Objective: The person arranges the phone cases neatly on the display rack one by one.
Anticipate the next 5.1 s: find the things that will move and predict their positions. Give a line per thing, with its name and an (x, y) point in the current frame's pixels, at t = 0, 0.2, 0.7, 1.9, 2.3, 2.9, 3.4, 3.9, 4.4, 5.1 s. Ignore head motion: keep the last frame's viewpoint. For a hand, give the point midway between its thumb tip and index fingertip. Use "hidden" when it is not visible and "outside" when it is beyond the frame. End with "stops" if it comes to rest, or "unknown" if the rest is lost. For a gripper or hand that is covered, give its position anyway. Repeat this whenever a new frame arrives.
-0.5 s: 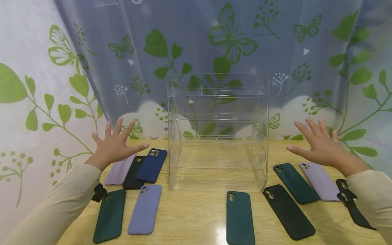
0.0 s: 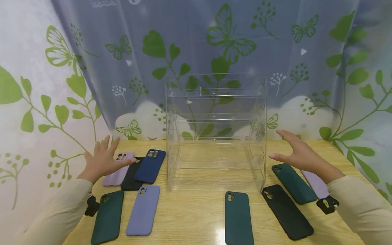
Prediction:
light pinkish-purple phone case: (118, 170) (118, 170) (118, 170) (120, 169) (119, 169) (115, 167) (111, 152) (115, 130) (135, 98) (182, 73)
left hand: (131, 146) (127, 150) (123, 156) (125, 162) (124, 164) (120, 158) (115, 144) (119, 120) (137, 88) (178, 64)
right hand: (270, 141) (264, 144) (257, 149) stops

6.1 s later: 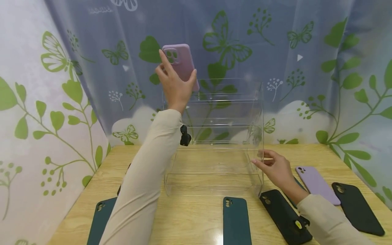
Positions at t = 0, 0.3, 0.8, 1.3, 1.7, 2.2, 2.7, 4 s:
light pinkish-purple phone case: (182, 69) (185, 71) (187, 74) stops
left hand: (179, 63) (183, 64) (186, 67) (191, 76) (191, 79) (185, 73) (164, 77) (143, 140)

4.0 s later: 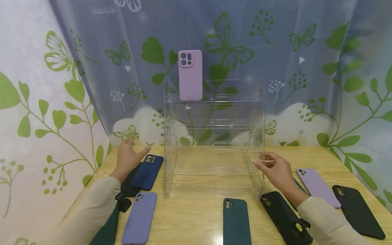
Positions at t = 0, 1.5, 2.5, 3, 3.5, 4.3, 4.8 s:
navy blue phone case: (148, 172) (149, 172) (146, 170) (141, 163) (136, 151) (132, 120) (143, 92)
left hand: (144, 140) (155, 161) (151, 156) (146, 152) (139, 141) (135, 110) (144, 80)

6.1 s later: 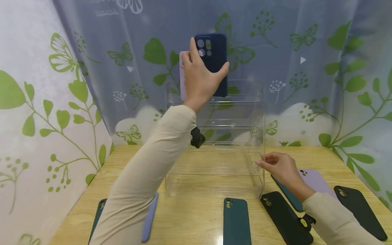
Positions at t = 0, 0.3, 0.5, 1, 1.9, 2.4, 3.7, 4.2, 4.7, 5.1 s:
navy blue phone case: (213, 65) (222, 68) (217, 68) (218, 71) (222, 76) (231, 80) (229, 77) (226, 74) stops
left hand: (209, 53) (218, 56) (213, 59) (215, 61) (220, 68) (226, 75) (217, 82) (214, 84) (215, 87) (215, 87)

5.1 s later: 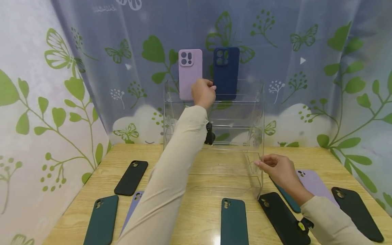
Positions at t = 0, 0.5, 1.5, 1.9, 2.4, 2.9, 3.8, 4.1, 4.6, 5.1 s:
black phone case: (131, 178) (131, 178) (131, 178) (131, 178) (131, 178) (131, 178) (135, 179) (135, 178) (130, 173) (123, 160)
left hand: (214, 87) (214, 87) (204, 81) (182, 98) (151, 122) (137, 150) (144, 168) (143, 167) (138, 162) (133, 147)

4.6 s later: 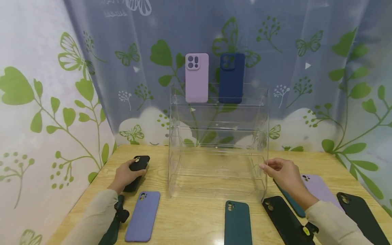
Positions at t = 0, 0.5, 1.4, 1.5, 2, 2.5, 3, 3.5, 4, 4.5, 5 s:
black phone case: (137, 173) (131, 159) (139, 120) (143, 116) (165, 97) (183, 88) (196, 88) (198, 97) (199, 102) stops
left hand: (143, 162) (139, 148) (141, 108) (144, 104) (163, 86) (179, 76) (192, 78) (196, 86) (199, 91) stops

